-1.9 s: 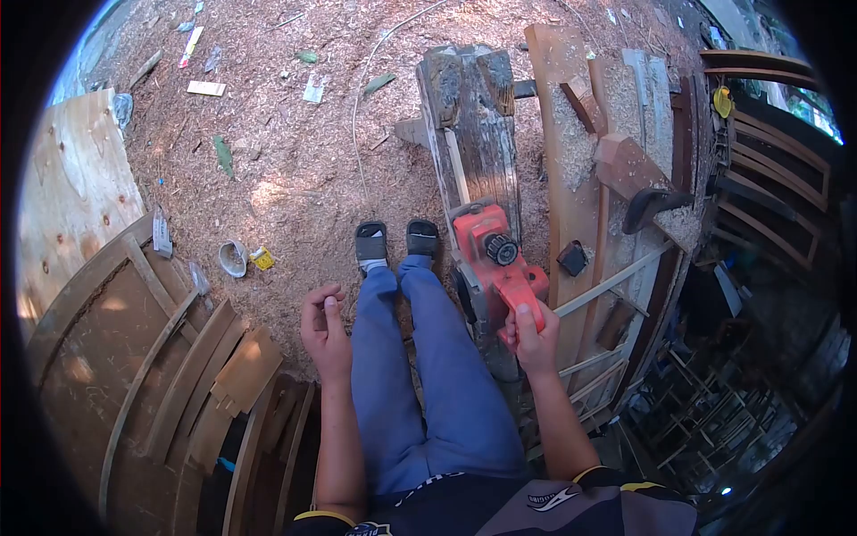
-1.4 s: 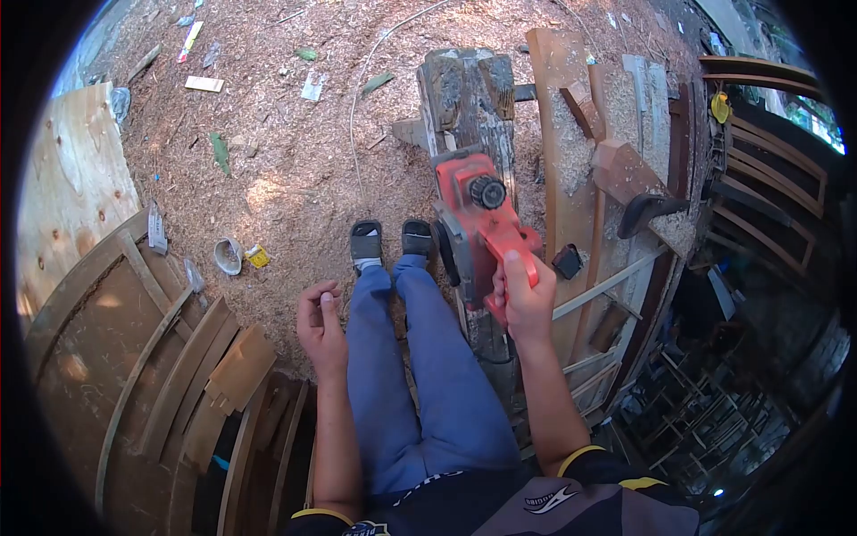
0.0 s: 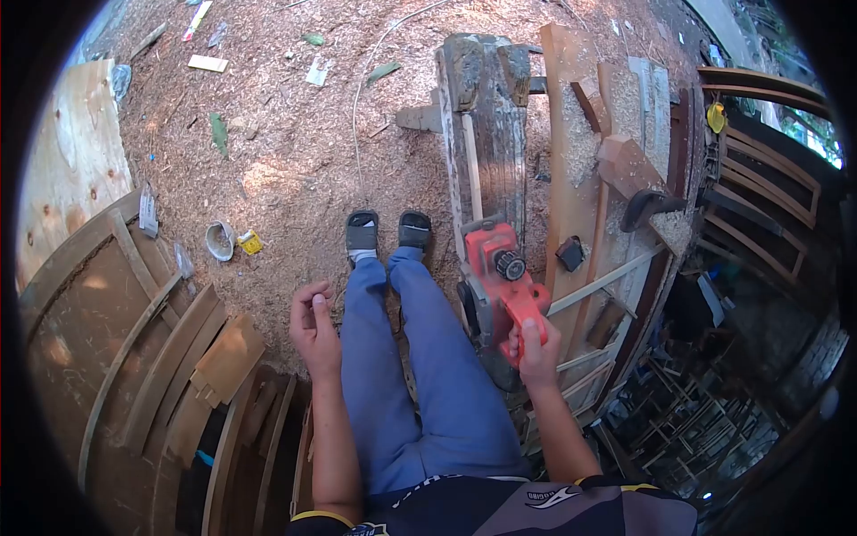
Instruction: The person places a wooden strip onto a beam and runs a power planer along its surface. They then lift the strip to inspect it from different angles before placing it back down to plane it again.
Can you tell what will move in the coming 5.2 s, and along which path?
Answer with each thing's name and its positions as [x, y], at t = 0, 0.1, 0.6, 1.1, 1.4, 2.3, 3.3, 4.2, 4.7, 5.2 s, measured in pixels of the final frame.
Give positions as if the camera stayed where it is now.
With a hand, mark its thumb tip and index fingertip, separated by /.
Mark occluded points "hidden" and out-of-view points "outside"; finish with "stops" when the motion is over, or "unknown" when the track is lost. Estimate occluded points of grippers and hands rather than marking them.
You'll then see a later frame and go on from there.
red electric hand planer: [503, 281] [501, 272] [507, 250] [499, 219] [512, 236] [506, 268] [499, 280] [500, 270] [532, 237] [580, 338]
thin pale wooden strip: [475, 185] [475, 185] [475, 185] [475, 185] [475, 185] [475, 185] [475, 185] [475, 185] [475, 185] [539, 219]
left hand: [319, 297]/[322, 286] [315, 298]/[319, 288] [335, 303]/[339, 292] [326, 303]/[329, 292] [337, 304]/[341, 293] [325, 300]/[330, 289] [320, 289]/[325, 280] [352, 294]/[350, 285] [366, 280]/[365, 271] [498, 192]/[470, 209]
right hand: [527, 315]/[518, 330] [526, 308]/[516, 324] [536, 288]/[524, 304] [528, 243]/[518, 268] [543, 272]/[528, 291] [535, 304]/[521, 321] [524, 313]/[512, 327] [522, 305]/[510, 320] [571, 266]/[548, 270] [604, 363]/[585, 358]

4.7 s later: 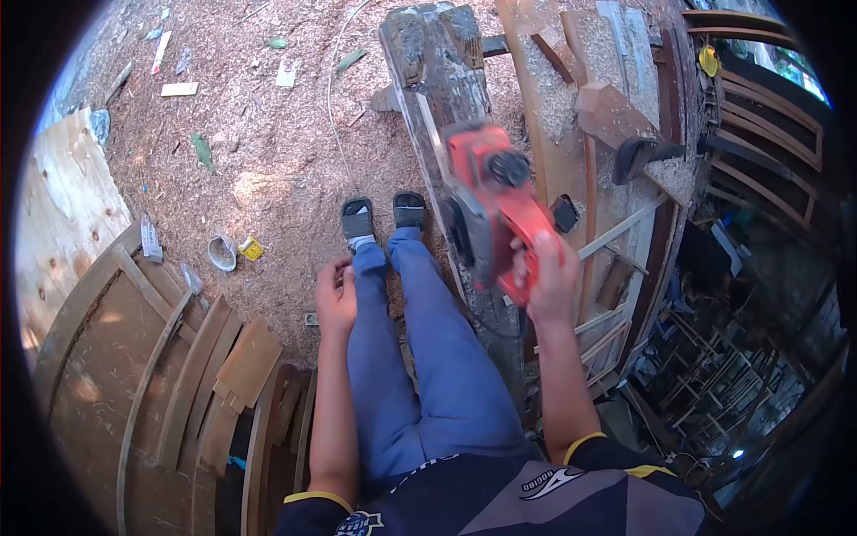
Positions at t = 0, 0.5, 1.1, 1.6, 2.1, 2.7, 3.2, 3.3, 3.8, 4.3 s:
red electric hand planer: [495, 204] [575, 304] [579, 317] [566, 313] [571, 321] stops
thin pale wooden strip: [441, 158] [445, 174] [507, 221] [525, 235] [541, 276] [462, 512] hidden hidden hidden hidden
left hand: [350, 269]/[349, 261] [463, 160]/[437, 183] [508, 197]/[508, 221] [525, 213]/[525, 237] [515, 241]/[516, 265] outside/[478, 523] unknown
right hand: [543, 229]/[520, 237] [607, 328]/[585, 324] [602, 338]/[587, 331] [587, 333]/[574, 325] [580, 322]/[595, 313] [567, 492]/[573, 483] outside unknown

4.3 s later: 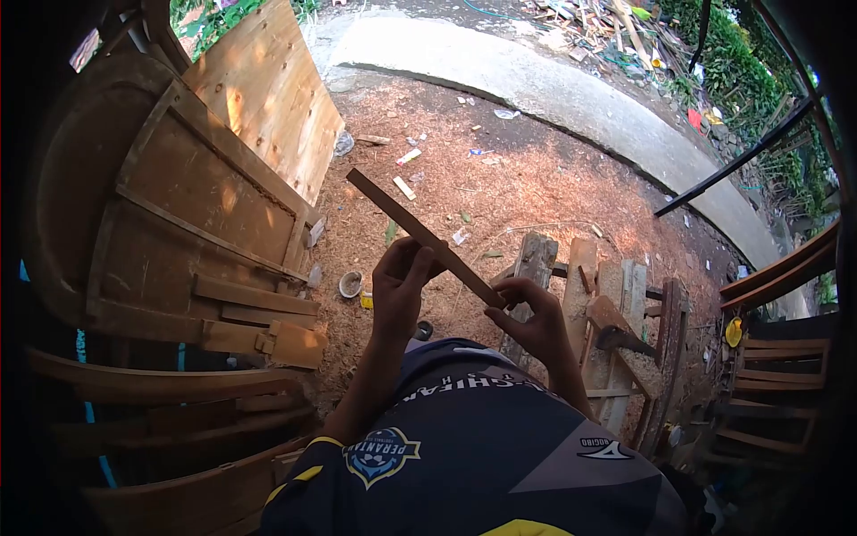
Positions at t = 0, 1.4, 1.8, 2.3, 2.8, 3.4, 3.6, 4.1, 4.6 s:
thin pale wooden strip: [427, 237] [406, 223] [377, 225] [417, 268] [446, 256] [410, 253] [389, 246] [421, 233] [528, 304]
left hand: [424, 251]/[427, 239] [394, 225]/[414, 207] [368, 229]/[378, 208] [362, 274]/[366, 253] [376, 274]/[374, 262] [343, 278]/[342, 271] [330, 284]/[331, 270] [369, 286]/[378, 292] [505, 326]/[500, 331]
right hand: [490, 313]/[498, 289] [421, 302]/[431, 292] [410, 292]/[413, 287] [501, 262]/[487, 263] [463, 274]/[466, 266] [415, 256]/[418, 257] [397, 247]/[401, 247] [463, 243]/[450, 235] [589, 416]/[581, 409]

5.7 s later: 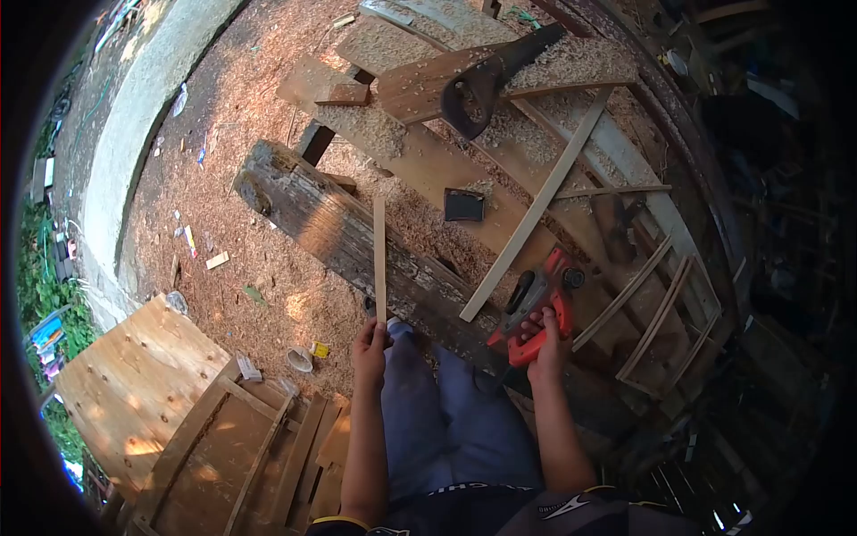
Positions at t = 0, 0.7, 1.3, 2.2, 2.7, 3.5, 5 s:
red electric hand planer: [540, 306] [519, 320] [399, 313] [398, 314] [444, 321] [410, 302] [370, 244]
thin pale wooden strip: [380, 263] [374, 252] [326, 259] [317, 271] [317, 268] [312, 262] [329, 270]
left hand: [381, 324]/[386, 319] [380, 314]/[386, 314] [342, 314]/[351, 315] [340, 316]/[350, 312] [349, 316]/[358, 308] [340, 316]/[349, 308] [346, 333]/[349, 331]
right hand: [548, 312]/[548, 309] [529, 320]/[529, 318] [410, 353]/[412, 348] [405, 342]/[410, 340] [446, 345]/[449, 346] [428, 324]/[429, 319] [318, 271]/[321, 260]

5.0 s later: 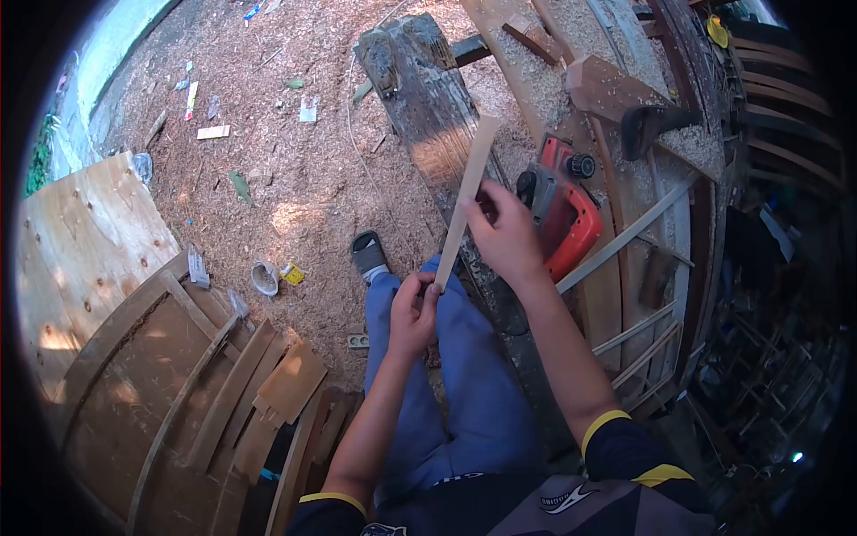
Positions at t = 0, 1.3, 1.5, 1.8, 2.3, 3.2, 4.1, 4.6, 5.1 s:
red electric hand planer: [560, 208] [533, 251] [509, 251] [494, 244] [490, 232] [502, 229] [507, 224] [513, 166] [579, 250]
thin pale wooden strip: [463, 205] [464, 203] [466, 202] [476, 148] [476, 143] [488, 145] [491, 142] [466, 266] [476, 222]
left hand: [437, 284]/[439, 283] [448, 269]/[460, 272] [450, 269]/[460, 273] [450, 270]/[455, 273] [450, 272]/[452, 275] [450, 279]/[452, 285] [452, 273]/[459, 276] [459, 280]/[458, 284] [450, 287]/[451, 292]
right hand: [466, 202]/[467, 189] [586, 262]/[554, 275] [561, 264]/[532, 274] [540, 253]/[514, 267] [537, 240]/[512, 261] [554, 237]/[523, 253] [559, 236]/[527, 248] [568, 161]/[538, 177] [638, 259]/[606, 270]

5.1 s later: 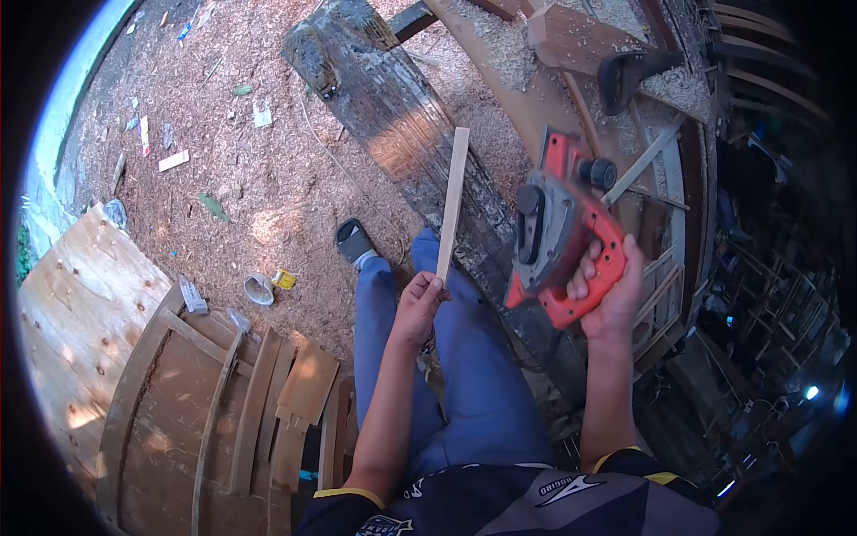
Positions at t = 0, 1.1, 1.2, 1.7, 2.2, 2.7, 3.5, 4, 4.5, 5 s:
red electric hand planer: [566, 230] [502, 291] [496, 289] [473, 259] [471, 236] [478, 167] [472, 214] [489, 187] [473, 208] [489, 209]
thin pale wooden strip: [453, 205] [451, 204] [451, 203] [455, 152] [455, 138] [451, 266] [454, 125] [451, 270] hidden hidden
left hand: [437, 279]/[439, 283] [434, 262]/[453, 265] [433, 263]/[454, 259] [436, 270]/[447, 255] [443, 278]/[458, 273] [442, 264]/[461, 253] [445, 272]/[457, 264] [443, 262]/[461, 256] [444, 270]/[455, 262] [443, 260]/[457, 257]
right hand: [632, 235]/[598, 251] [548, 308]/[527, 324] [542, 307]/[522, 324] [508, 282]/[492, 300] [506, 264]/[490, 286] [530, 156]/[503, 188] [515, 238]/[492, 261] [540, 201]/[509, 227] [517, 230]/[492, 254] [538, 237]/[508, 258]

